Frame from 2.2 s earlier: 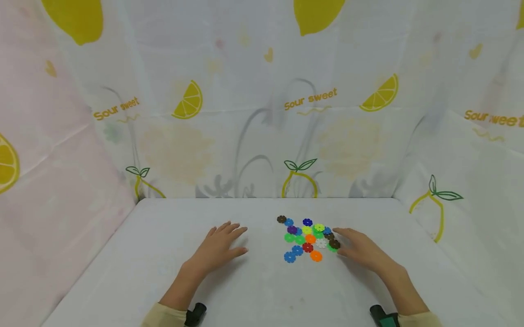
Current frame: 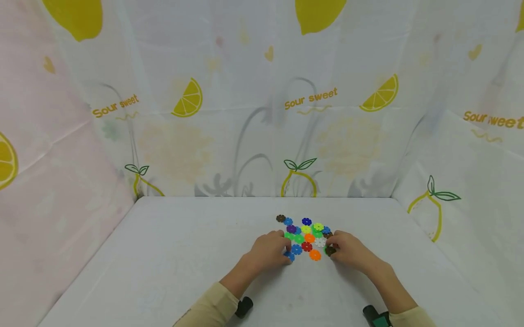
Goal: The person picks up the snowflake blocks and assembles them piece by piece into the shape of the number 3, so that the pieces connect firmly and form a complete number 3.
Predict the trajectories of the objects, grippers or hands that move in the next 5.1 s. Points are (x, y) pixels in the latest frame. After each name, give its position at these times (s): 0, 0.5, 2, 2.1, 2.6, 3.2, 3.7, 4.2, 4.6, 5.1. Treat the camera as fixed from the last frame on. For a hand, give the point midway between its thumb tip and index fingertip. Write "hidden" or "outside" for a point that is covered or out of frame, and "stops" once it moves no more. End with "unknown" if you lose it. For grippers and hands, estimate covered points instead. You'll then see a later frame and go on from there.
blue snowflake block: (290, 256) (289, 256) (272, 243) (270, 242) (269, 239) (270, 238) (272, 237) (275, 240) stops
brown snowflake block: (331, 249) (331, 247) (321, 240) (319, 239) (306, 235) (298, 233) (290, 238) (285, 240) stops
left hand: (286, 261) (285, 259) (268, 245) (266, 244) (264, 240) (264, 239) (266, 238) (268, 242) stops
right hand: (324, 255) (324, 252) (317, 243) (315, 242) (304, 240) (296, 238) (288, 243) (283, 244) stops

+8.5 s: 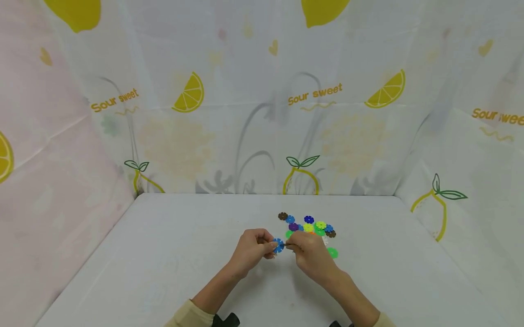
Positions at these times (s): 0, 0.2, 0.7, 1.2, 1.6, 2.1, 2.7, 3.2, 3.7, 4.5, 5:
right hand: (282, 248) (282, 246) (281, 243) (288, 242) (291, 245) (293, 251) (293, 256) (292, 259) (291, 255) (295, 246) (293, 244)

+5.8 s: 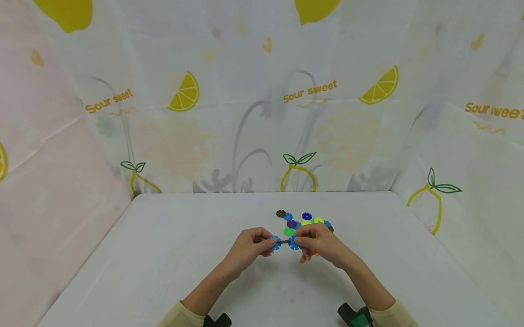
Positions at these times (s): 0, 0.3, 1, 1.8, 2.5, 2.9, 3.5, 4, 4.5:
blue snowflake block: (276, 243) (275, 244) (271, 244) (271, 245) (272, 245) (274, 242) (276, 242) (272, 254) (268, 257)
brown snowflake block: (284, 242) (283, 244) (280, 244) (280, 245) (280, 245) (283, 241) (284, 237) (278, 248) (276, 251)
blue snowflake block: (294, 243) (293, 244) (290, 245) (289, 246) (289, 246) (292, 240) (292, 234) (286, 240) (283, 242)

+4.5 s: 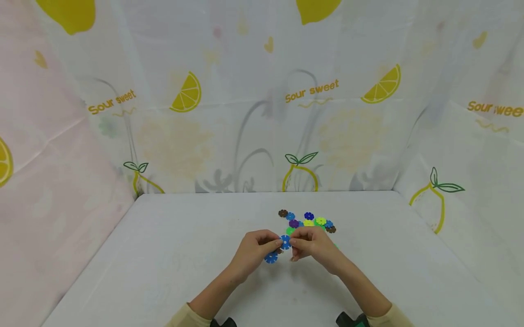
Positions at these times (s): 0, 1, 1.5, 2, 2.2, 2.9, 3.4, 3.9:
orange snowflake block: (318, 251) (318, 251) (317, 250) (312, 251) (307, 245) (298, 238) (295, 240) (295, 242)
right hand: (284, 245) (307, 244) (311, 252) (311, 251) (305, 247) (296, 243) stops

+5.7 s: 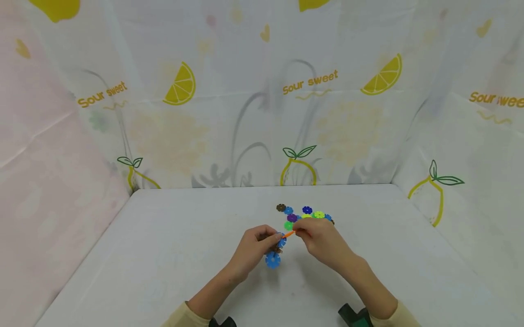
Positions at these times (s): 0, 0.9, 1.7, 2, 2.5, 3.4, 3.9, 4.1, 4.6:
red snowflake block: (307, 236) (307, 236) (305, 241) (306, 246) (305, 250) (303, 231) (300, 234) stops
right hand: (290, 235) (303, 239) (301, 247) (302, 250) (302, 250) (297, 231) (295, 234) stops

